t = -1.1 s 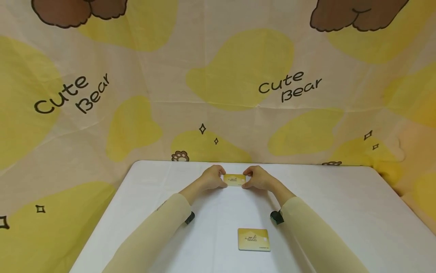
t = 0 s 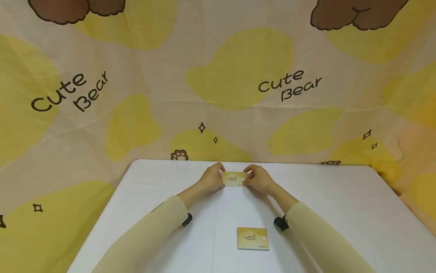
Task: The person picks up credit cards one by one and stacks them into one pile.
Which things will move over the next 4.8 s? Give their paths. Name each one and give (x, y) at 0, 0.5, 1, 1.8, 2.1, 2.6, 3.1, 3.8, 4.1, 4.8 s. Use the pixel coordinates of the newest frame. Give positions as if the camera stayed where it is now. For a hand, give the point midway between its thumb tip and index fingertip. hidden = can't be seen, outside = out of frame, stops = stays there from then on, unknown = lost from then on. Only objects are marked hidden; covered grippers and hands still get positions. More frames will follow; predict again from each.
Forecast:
yellow credit card: (234, 179) (237, 180) (242, 183) (250, 207) (251, 217) (254, 227) (253, 233) (253, 237) stops
left hand: (222, 179) (224, 179) (228, 184) (234, 207) (237, 216) (239, 226) (239, 232) (239, 236) stops
right hand: (242, 178) (245, 177) (250, 181) (259, 204) (261, 214) (264, 224) (262, 231) (262, 235) stops

